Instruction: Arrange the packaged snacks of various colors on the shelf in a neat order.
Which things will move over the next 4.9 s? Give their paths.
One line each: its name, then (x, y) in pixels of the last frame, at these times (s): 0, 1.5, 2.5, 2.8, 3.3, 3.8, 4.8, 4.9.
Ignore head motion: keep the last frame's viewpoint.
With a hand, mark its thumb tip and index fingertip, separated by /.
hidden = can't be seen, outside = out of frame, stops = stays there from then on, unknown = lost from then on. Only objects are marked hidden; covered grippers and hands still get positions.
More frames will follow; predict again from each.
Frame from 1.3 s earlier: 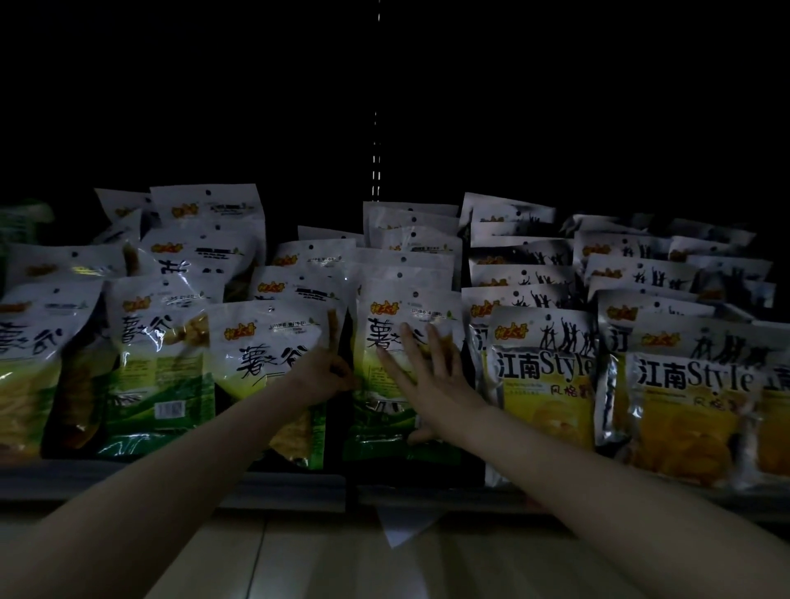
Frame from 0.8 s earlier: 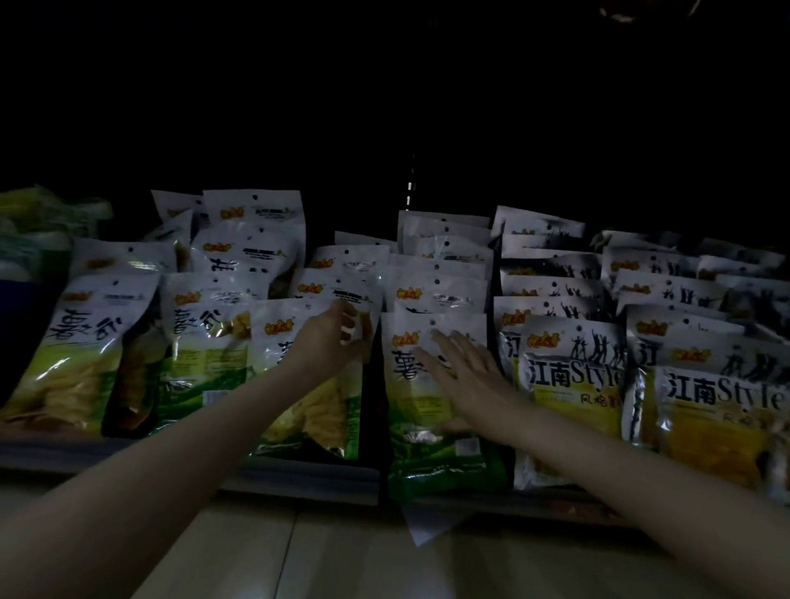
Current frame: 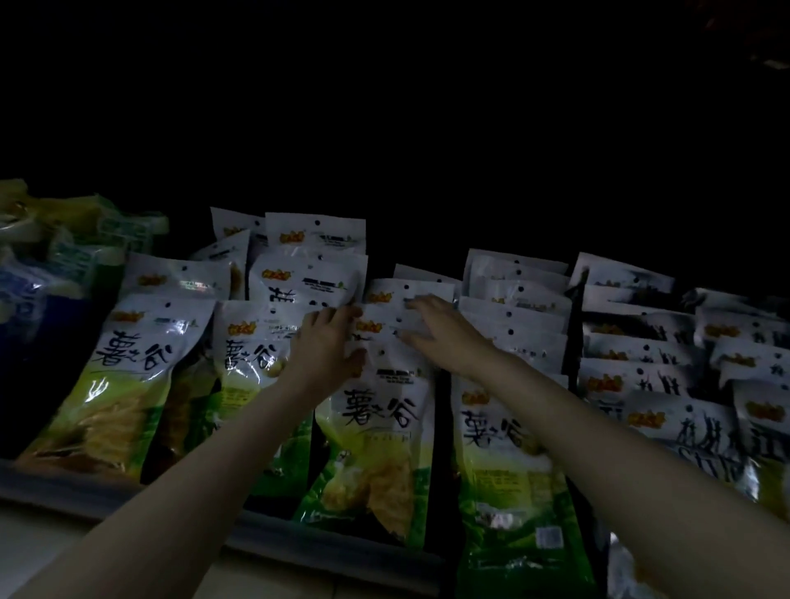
white and yellow snack bag: (389, 326) (409, 339) (407, 314) (411, 313) (406, 314) (412, 303) stops
white and yellow snack bag: (401, 294) (406, 302) (403, 260) (408, 261) (418, 261) (409, 254) stops
white and yellow snack bag: (427, 274) (413, 279) (409, 233) (410, 233) (429, 237) (443, 240) (411, 231) (407, 232)
left hand: (361, 346)/(354, 304) (381, 307)/(386, 288) (385, 273)/(390, 268) (384, 274)/(387, 271) (372, 289)/(371, 254) (371, 300)/(379, 263) (395, 296)/(391, 259) (396, 291)/(390, 255)
right hand: (394, 332)/(402, 297) (442, 297)/(441, 286) (427, 259)/(433, 242) (444, 246)/(443, 246) (471, 280)/(468, 240) (438, 276)/(437, 265) (447, 236)/(438, 225) (448, 225)/(435, 218)

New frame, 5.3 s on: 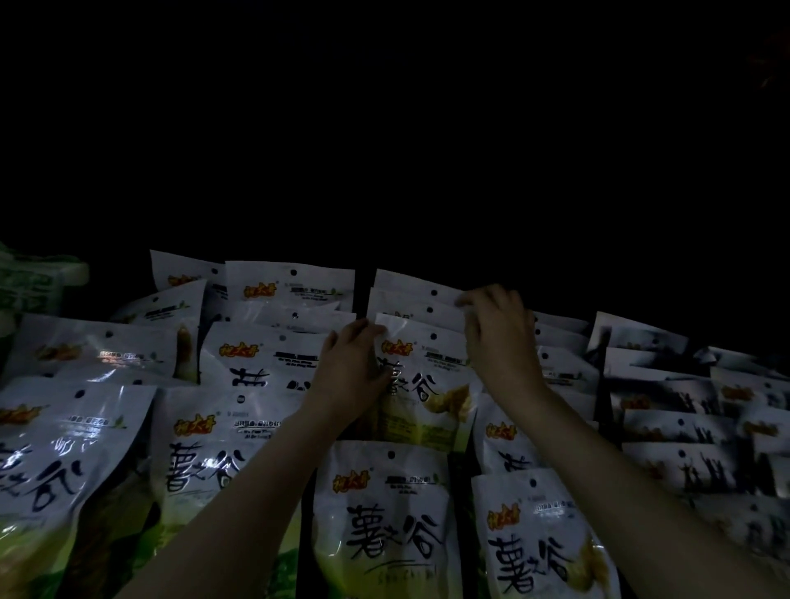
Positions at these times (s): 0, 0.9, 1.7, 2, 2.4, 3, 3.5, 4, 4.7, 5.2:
white and green snack bag: (547, 562) (547, 562) (476, 557) (417, 536) (406, 525) (400, 513) (399, 535) (400, 531) (394, 548) (394, 548)
white, yellow and orange snack bag: (389, 546) (389, 546) (369, 469) (355, 472) (375, 438) (401, 392) stops
white and yellow snack bag: (426, 377) (410, 384) (417, 341) stops
left hand: (392, 361)/(384, 316) (361, 374)/(370, 355) (381, 366)/(380, 354) (362, 382)/(361, 365) outside/(399, 509) outside/(352, 470) outside/(407, 477) outside/(442, 483) (506, 431)/(483, 365) (500, 433)/(469, 396)
right hand: (475, 319)/(463, 307) (476, 363)/(465, 356) (457, 426)/(450, 411) (410, 414)/(401, 394) (406, 457)/(404, 388) outside/(402, 458) (471, 545)/(493, 420) (482, 588)/(482, 444) (538, 355)/(539, 327) (526, 362)/(514, 359)

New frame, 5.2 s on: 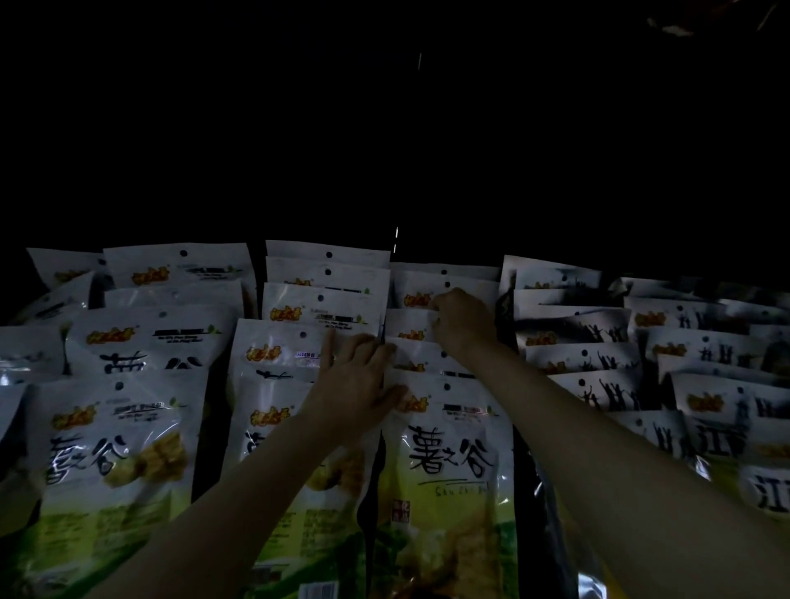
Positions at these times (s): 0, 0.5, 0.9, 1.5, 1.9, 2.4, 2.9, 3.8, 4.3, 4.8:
white and green snack bag: (302, 494) (302, 494) (302, 494) (302, 494) (302, 494) (302, 494) (302, 494) (302, 494) (302, 494) (291, 527)
white and green snack bag: (109, 500) (109, 500) (109, 500) (109, 500) (109, 500) (117, 509) (110, 493) (451, 500) (443, 546) (440, 531)
white, yellow and orange snack bag: (148, 341) (148, 341) (148, 341) (148, 341) (148, 341) (148, 341) (136, 329) (134, 382) stops
left hand: (405, 386)/(385, 355) (407, 358)/(389, 335) (401, 368)/(392, 337) (370, 354)/(361, 335) (210, 414)/(217, 339) (64, 412)/(40, 337) (49, 346)/(56, 332) (398, 434)/(397, 419) (409, 470)/(384, 389) (389, 582)/(391, 454)
right hand: (440, 315)/(431, 314) (449, 297)/(437, 267) (441, 312)/(427, 279) (456, 322)/(446, 276) (295, 379)/(310, 307) (136, 409)/(173, 344) (168, 371)/(200, 323) (527, 383)/(512, 376) outside/(415, 480) outside/(416, 468)

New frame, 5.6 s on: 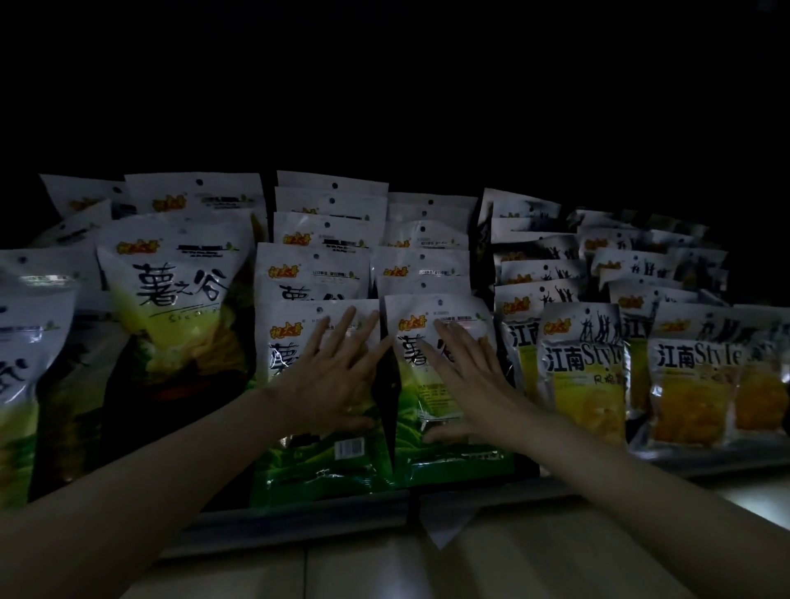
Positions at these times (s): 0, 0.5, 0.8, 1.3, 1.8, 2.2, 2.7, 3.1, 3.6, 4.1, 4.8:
white and green snack bag: (321, 401) (319, 399) (322, 369) (326, 361) (328, 357) (321, 365) (327, 368) (327, 371) stops
white and green snack bag: (447, 389) (437, 389) (437, 389) (437, 389) (437, 389) (437, 389) (437, 389) (429, 385) (147, 362) (143, 391) (173, 398)
white, yellow and orange snack bag: (312, 273) (312, 273) (312, 273) (312, 273) (323, 246) (307, 252) stops
white, yellow and orange snack bag: (175, 294) (175, 294) (175, 294) (175, 294) (175, 294) (163, 292) (160, 298) (133, 262) stops
left hand: (378, 419)/(376, 333) (299, 450)/(302, 336) (293, 429)/(313, 326) (323, 368)/(278, 265) (314, 334)/(268, 255) (220, 303)/(188, 250) (219, 309)/(185, 242) (307, 360)/(302, 284) (131, 346)/(87, 304) (204, 421)/(177, 312) (223, 411)/(207, 334)
right hand: (418, 438)/(422, 330) (339, 456)/(325, 337) (334, 422)/(321, 325) (338, 414)/(327, 315) (331, 403)/(335, 299) (297, 399)/(304, 291) (347, 331)/(361, 261) (403, 300)/(413, 306) (129, 259)/(120, 241) (182, 252)/(217, 191) (190, 241)/(196, 229)

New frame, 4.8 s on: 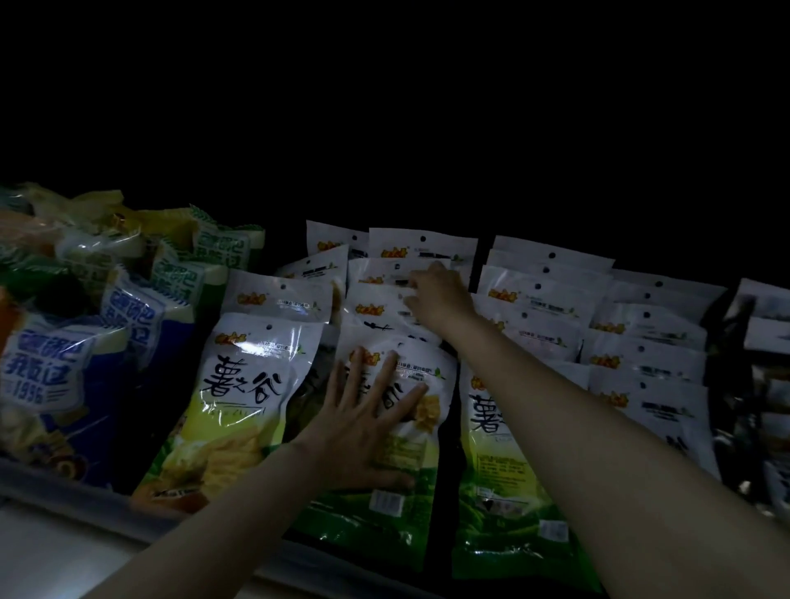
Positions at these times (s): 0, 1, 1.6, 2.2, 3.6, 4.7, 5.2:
white, yellow and orange snack bag: (228, 414) (228, 414) (228, 414) (228, 414) (235, 416) (441, 410) (520, 484)
white, yellow and orange snack bag: (389, 311) (389, 311) (406, 317) stops
left hand: (417, 470)/(405, 382) (420, 360)/(399, 318) (415, 415)/(417, 361) (416, 420)/(421, 361) (268, 391)/(255, 320) (412, 321)/(398, 304) (480, 414)/(466, 379)
right hand: (407, 291)/(410, 279) (480, 275)/(471, 274) (437, 299)/(437, 294) (436, 285)/(437, 289) (316, 314)/(321, 281) (476, 347)/(472, 310) (519, 505)/(507, 400)

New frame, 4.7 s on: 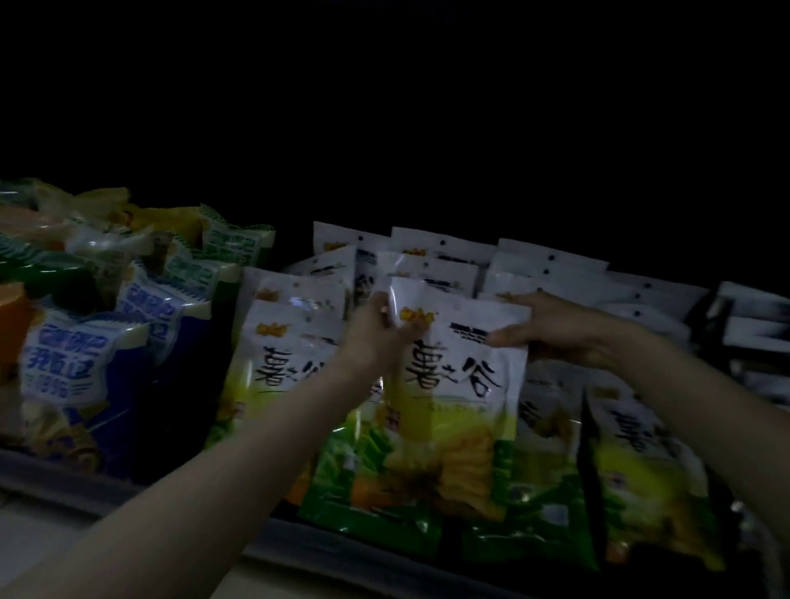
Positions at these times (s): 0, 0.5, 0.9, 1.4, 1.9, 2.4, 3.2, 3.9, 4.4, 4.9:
white, yellow and orange snack bag: (447, 401) (521, 469) (513, 464) (518, 474) (518, 476) (524, 456) stops
white and yellow snack bag: (323, 266) (323, 266) (323, 266) (323, 266) (323, 266) (323, 266) (331, 271) (342, 279) stops
left hand: (422, 317)/(407, 301) (483, 404)/(468, 372) (474, 397)/(477, 334) (472, 354)/(473, 345) (476, 382)/(470, 329) (402, 348)/(396, 297) (280, 342)/(266, 306) (306, 334)/(279, 298) (350, 345)/(346, 304) (393, 324)/(386, 301)
right hand: (482, 341)/(475, 307) (523, 486)/(510, 390) (501, 537)/(507, 417) (511, 559)/(504, 436) (501, 537)/(507, 408) (441, 412)/(455, 322) (362, 290)/(349, 261) (383, 275)/(378, 264) (419, 301)/(414, 291) (439, 271)/(431, 251)

